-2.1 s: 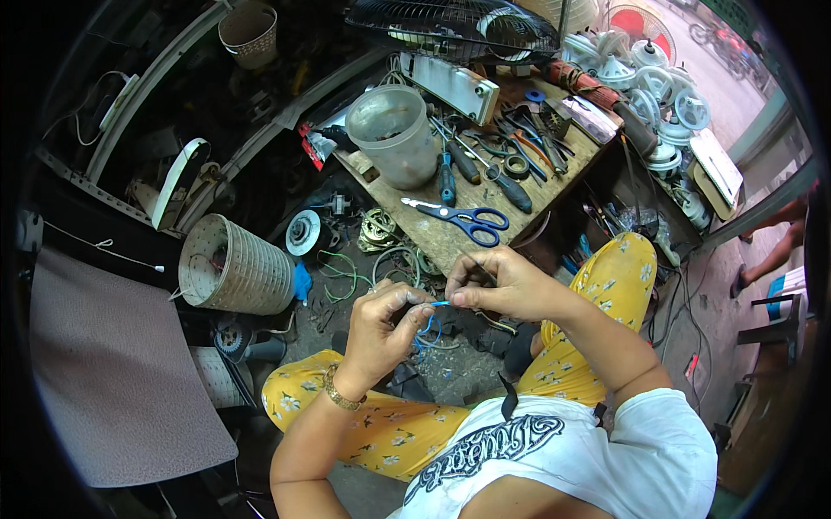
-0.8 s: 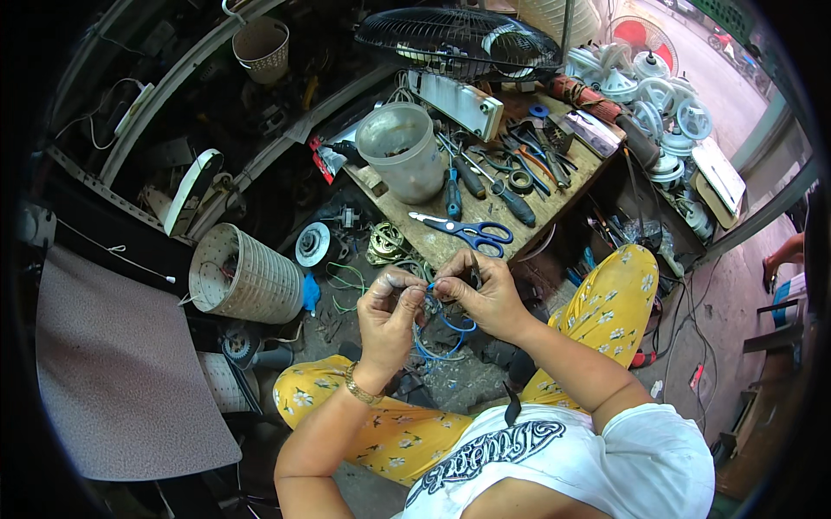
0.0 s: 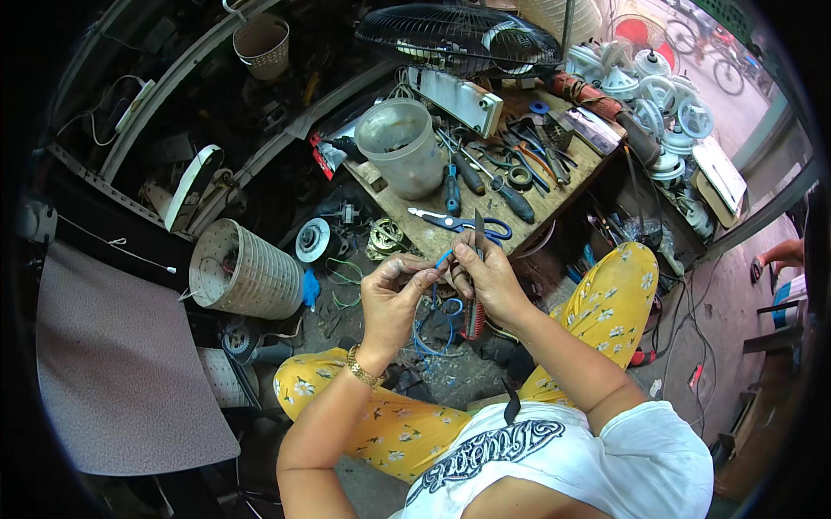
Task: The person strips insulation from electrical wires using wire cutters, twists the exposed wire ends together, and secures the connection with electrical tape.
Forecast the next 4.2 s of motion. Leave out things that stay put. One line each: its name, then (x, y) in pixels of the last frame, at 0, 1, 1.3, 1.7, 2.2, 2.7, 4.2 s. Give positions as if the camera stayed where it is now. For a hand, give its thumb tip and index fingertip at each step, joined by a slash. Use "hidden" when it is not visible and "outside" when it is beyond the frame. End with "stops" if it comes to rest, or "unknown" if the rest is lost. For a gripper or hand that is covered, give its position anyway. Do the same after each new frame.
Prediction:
red utility knife: (476, 285) (489, 285) (495, 294) (544, 294) (503, 252) (493, 222) (501, 198)
blue insulated copper wire: (443, 261) (475, 274) (472, 294) (494, 321) (457, 267) (443, 269) (527, 332)
left hand: (431, 272)/(431, 268) (457, 297)/(452, 307) (446, 292)/(448, 316) (431, 353)/(422, 372) (375, 242)/(397, 262) (371, 237)/(380, 241) (361, 364)/(361, 407)
right hand: (456, 245)/(450, 250) (488, 225)/(485, 240) (495, 220)/(494, 235) (527, 234)/(537, 247) (502, 193)/(479, 189) (478, 173)/(497, 163) (618, 193)/(637, 224)

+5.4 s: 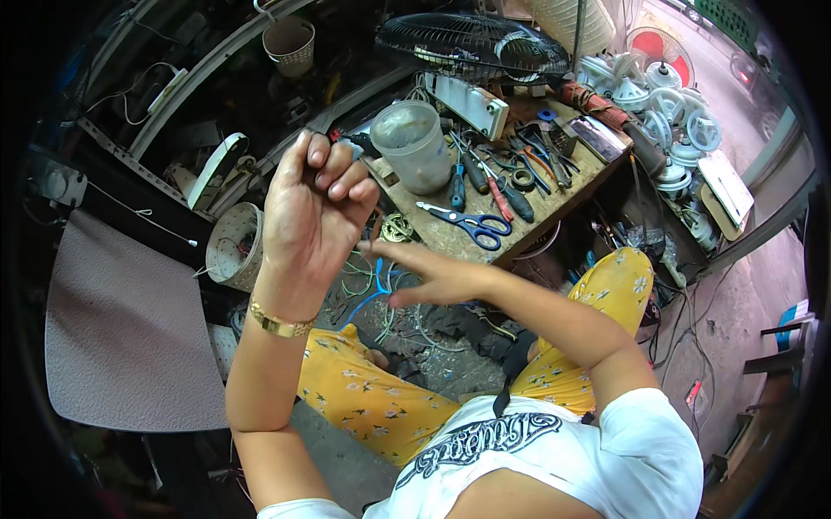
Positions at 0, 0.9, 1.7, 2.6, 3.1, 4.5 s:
blue insulated copper wire: (377, 288) (463, 267) (496, 301) (527, 316) (489, 303) (440, 275)
left hand: (309, 134)/(311, 168) (384, 241)/(367, 190) (422, 265)/(419, 317) (300, 321)/(308, 350) (371, 183)/(386, 223) (363, 231)/(389, 255)
right hand: (391, 301)/(368, 244) (473, 251)/(458, 265) (530, 212)/(549, 254) (695, 220)/(689, 233) (480, 278)/(468, 253) (454, 278)/(463, 278)

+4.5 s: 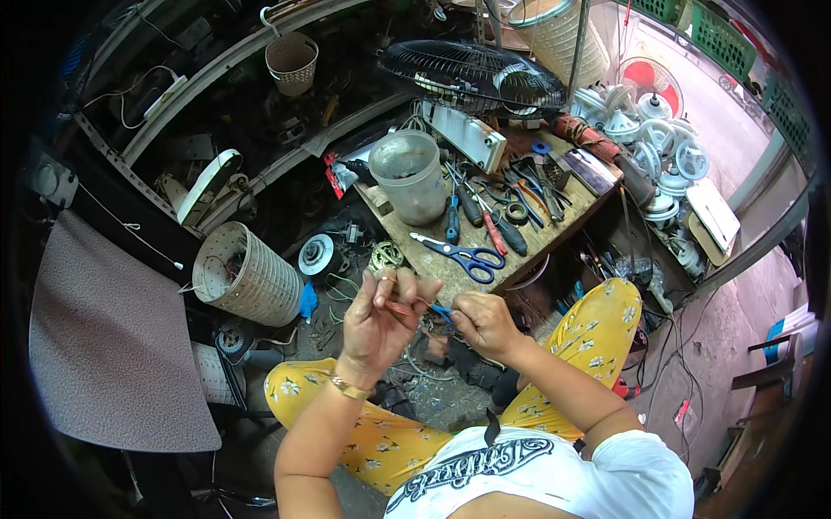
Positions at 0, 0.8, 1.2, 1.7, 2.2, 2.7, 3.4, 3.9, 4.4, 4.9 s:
red utility knife: (492, 228) (492, 228) (492, 228) (492, 228) (492, 228) (492, 228) (486, 213) (468, 238) (495, 237) (519, 235)
blue insulated copper wire: (439, 310) (480, 379) (243, 292) (404, 257) (424, 287) (398, 306) (389, 286) (421, 260) (429, 244) (447, 267)
left hand: (363, 265)/(389, 291) (363, 363)/(366, 408) (204, 300)/(213, 318) (334, 234)/(357, 269) (310, 292)/(313, 308) (393, 302)/(413, 302) (385, 310)/(402, 299) (409, 281)/(430, 277) (423, 266)/(436, 266) (438, 285)/(451, 287)
right hand: (451, 313)/(460, 313) (514, 311)/(532, 337) (709, 240)/(699, 250) (434, 274)/(408, 231) (471, 274)/(464, 284) (419, 338)/(410, 330) (487, 215)/(495, 207) (446, 257)/(438, 227) (492, 255)/(470, 247) (517, 258)/(515, 249)

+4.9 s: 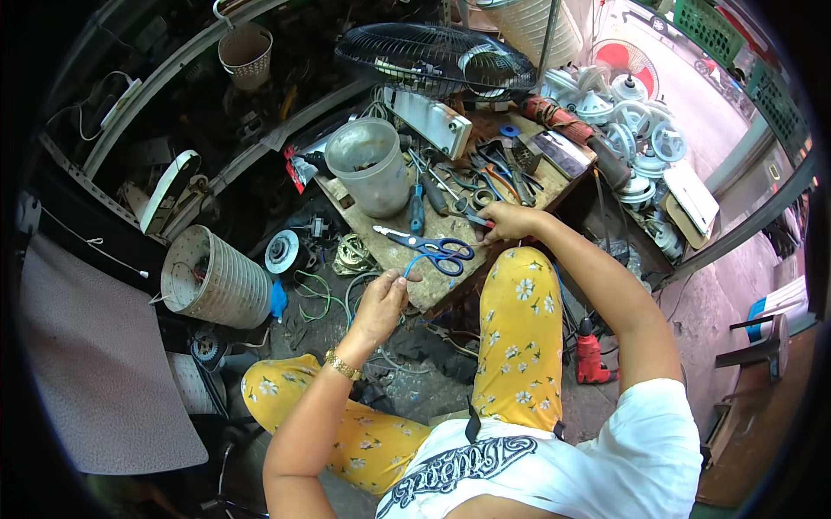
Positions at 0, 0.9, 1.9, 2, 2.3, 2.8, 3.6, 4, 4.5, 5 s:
red utility knife: (488, 223) (497, 225) (490, 230) (489, 226) (476, 226) (429, 348) (396, 379) (395, 376) (397, 370) (424, 352)
blue insulated copper wire: (413, 262) (375, 309) (427, 230) (427, 225) (420, 243) (406, 334) (413, 338) stops
left hand: (404, 281)/(418, 282) (349, 328)/(358, 335) (403, 236)/(419, 244) (402, 238)/(418, 246) (393, 257)/(405, 267) (373, 367)/(369, 368) (376, 379)/(375, 377) stops
right hand: (487, 247)/(484, 238) (487, 235)/(492, 224) (486, 248)/(489, 242) (484, 247)/(488, 241) (477, 250)/(480, 242) (424, 344)/(424, 344) (387, 376)/(386, 369) (387, 374)/(385, 368) (389, 368)/(387, 364) (413, 339)/(410, 339)

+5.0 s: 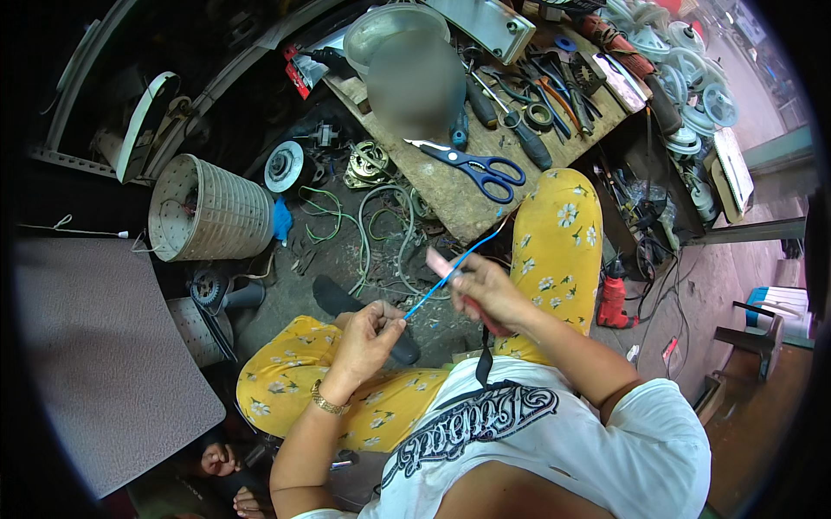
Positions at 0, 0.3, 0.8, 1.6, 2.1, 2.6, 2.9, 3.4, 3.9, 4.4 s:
red utility knife: (467, 298) (437, 318) (441, 314) (477, 284) (480, 276) (494, 267) (493, 267) (467, 301) (512, 185) (363, 334)
blue insulated copper wire: (452, 272) (450, 272) (453, 269) (450, 266) (447, 266) (447, 265) (448, 268) (443, 265) (430, 231) (396, 272)
left hand: (401, 323)/(401, 322) (400, 323)/(402, 323) (402, 325)/(402, 323) (395, 320)/(394, 321) (391, 318)/(392, 319) (386, 318)/(387, 320) (385, 316)/(385, 318) (380, 313)/(384, 312) (348, 321)/(362, 336) (271, 353)/(279, 342)
right hand: (451, 280)/(446, 277) (422, 309)/(418, 303) (430, 302)/(426, 298) (463, 260)/(458, 259) (472, 252)/(467, 252) (487, 238)/(484, 241) (489, 241)/(488, 237) (462, 260)/(446, 261) (511, 137)/(492, 141) (340, 345)/(338, 318)

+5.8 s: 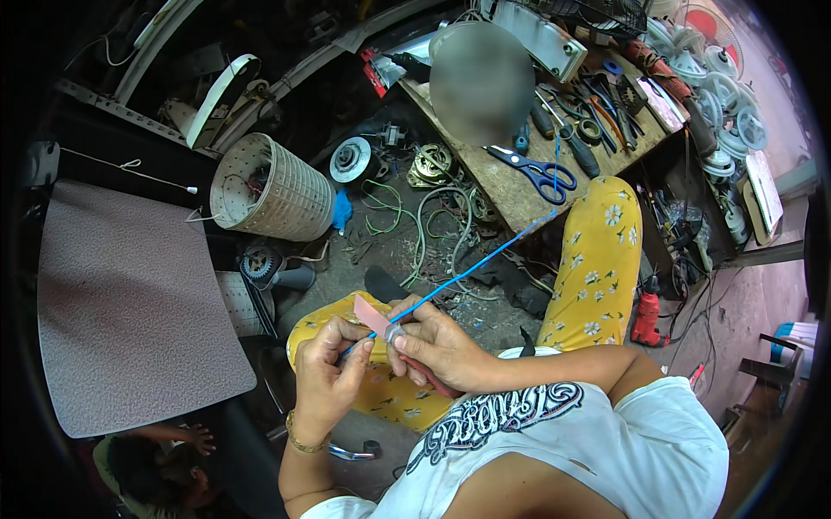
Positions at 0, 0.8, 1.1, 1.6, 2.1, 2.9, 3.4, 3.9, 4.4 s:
red utility knife: (408, 353) (422, 339) (440, 328) (468, 310) (467, 311) (467, 314) (478, 309) (509, 299) (630, 131)
blue insulated copper wire: (448, 283) (452, 282) (458, 276) (471, 267) (473, 263) (467, 273) (466, 277) (467, 279) (455, 235)
left hand: (368, 339)/(363, 343) (369, 349)/(364, 351) (370, 347)/(363, 352) (369, 344)/(365, 349) (368, 348)/(364, 351) (361, 343)/(355, 351) (365, 350)/(358, 356) (358, 341)/(353, 346) (346, 293)/(339, 292)
right hand: (396, 335)/(386, 321) (414, 326)/(405, 313) (430, 311)/(422, 302) (461, 288)/(452, 282) (461, 291)/(453, 284) (458, 295)/(450, 287) (471, 287)/(461, 280) (503, 270)/(491, 266) (585, 118)/(581, 113)

